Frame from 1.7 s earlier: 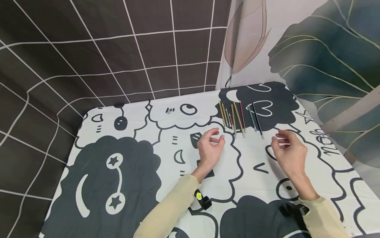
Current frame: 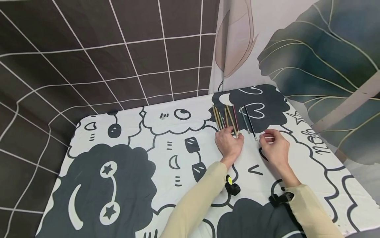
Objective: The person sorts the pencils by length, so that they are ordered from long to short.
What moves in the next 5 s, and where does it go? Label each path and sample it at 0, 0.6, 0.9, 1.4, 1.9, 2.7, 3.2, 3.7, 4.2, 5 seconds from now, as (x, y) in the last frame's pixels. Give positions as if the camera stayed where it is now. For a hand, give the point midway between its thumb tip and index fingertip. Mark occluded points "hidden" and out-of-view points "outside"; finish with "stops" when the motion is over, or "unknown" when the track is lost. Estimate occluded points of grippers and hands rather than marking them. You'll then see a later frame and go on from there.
long yellow pencil: (232, 121) (232, 121) (232, 121) (232, 120) (231, 118) (235, 119) (236, 118) (239, 119) (239, 118) (216, 114)
dark blue pencil: (251, 122) (251, 122) (251, 122) (250, 120) (249, 120) (249, 119) (250, 120) (251, 119) (252, 119) (242, 115)
left hand: (240, 131) (241, 131) (240, 131) (240, 132) (239, 132) (238, 132) (239, 133) (240, 134) (240, 132) (217, 128)
right hand: (268, 134) (264, 131) (262, 131) (260, 131) (261, 131) (260, 132) (260, 133) (261, 134) (262, 133) (252, 130)

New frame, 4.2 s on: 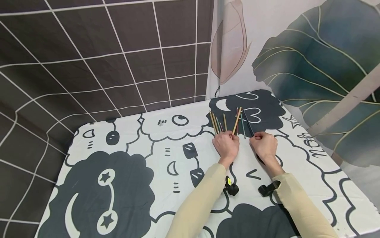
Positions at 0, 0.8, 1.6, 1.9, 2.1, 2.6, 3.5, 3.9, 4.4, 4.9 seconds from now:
long yellow pencil: (236, 123) (213, 119) (177, 129) (162, 134) (155, 137) (146, 140) (140, 143) stops
dark blue pencil: (248, 124) (238, 120) (204, 124) (191, 127) (185, 130) (171, 134) (159, 138) stops
left hand: (237, 136) (214, 133) (179, 142) (166, 148) (159, 150) (150, 153) (143, 154) stops
right hand: (258, 138) (248, 135) (215, 138) (202, 141) (194, 143) (180, 147) (167, 150) stops

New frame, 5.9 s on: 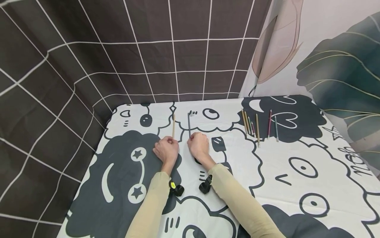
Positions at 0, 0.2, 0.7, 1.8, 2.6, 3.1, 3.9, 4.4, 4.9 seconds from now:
left hand: (175, 141) (175, 140) (175, 140) (175, 141) (174, 137) (195, 133) (216, 136) (224, 136) (232, 137)
right hand: (193, 140) (192, 140) (191, 140) (189, 141) (195, 140) (213, 137) (238, 137) (250, 138) (262, 137)

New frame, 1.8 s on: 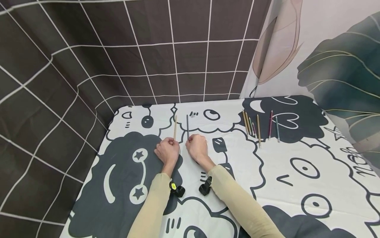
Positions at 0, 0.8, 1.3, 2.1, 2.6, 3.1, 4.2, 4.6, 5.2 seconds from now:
left hand: (176, 142) (175, 138) (195, 134) (217, 136) (225, 137) (233, 137) (255, 140) (260, 140) (264, 141)
right hand: (190, 142) (196, 141) (214, 138) (239, 137) (250, 138) (262, 138) (281, 139) stops

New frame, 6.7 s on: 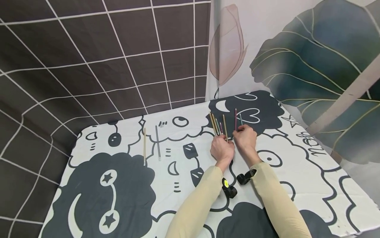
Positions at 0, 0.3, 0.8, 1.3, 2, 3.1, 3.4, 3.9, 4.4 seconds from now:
medium yellow pencil: (226, 128) (225, 128) (227, 127) (229, 128) (224, 125) (186, 126) (179, 128) (168, 134) (166, 136)
red pencil: (236, 121) (236, 121) (236, 121) (234, 121) (232, 116) (204, 121) (195, 124) (184, 130) (179, 133)
left hand: (232, 141) (232, 140) (231, 140) (232, 142) (226, 136) (191, 138) (184, 140) (174, 144) (172, 146)
right hand: (240, 130) (240, 130) (240, 133) (240, 135) (239, 131) (212, 136) (204, 138) (192, 144) (187, 147)

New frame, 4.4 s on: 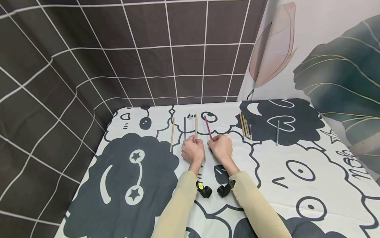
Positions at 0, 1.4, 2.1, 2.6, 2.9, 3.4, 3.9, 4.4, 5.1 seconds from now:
left hand: (199, 138) (198, 140) (197, 141) (198, 142) (198, 142) (193, 137) (175, 135) (183, 137) (190, 141)
right hand: (214, 143) (208, 143) (208, 143) (206, 143) (206, 143) (210, 141) (222, 137) (240, 137) (260, 142)

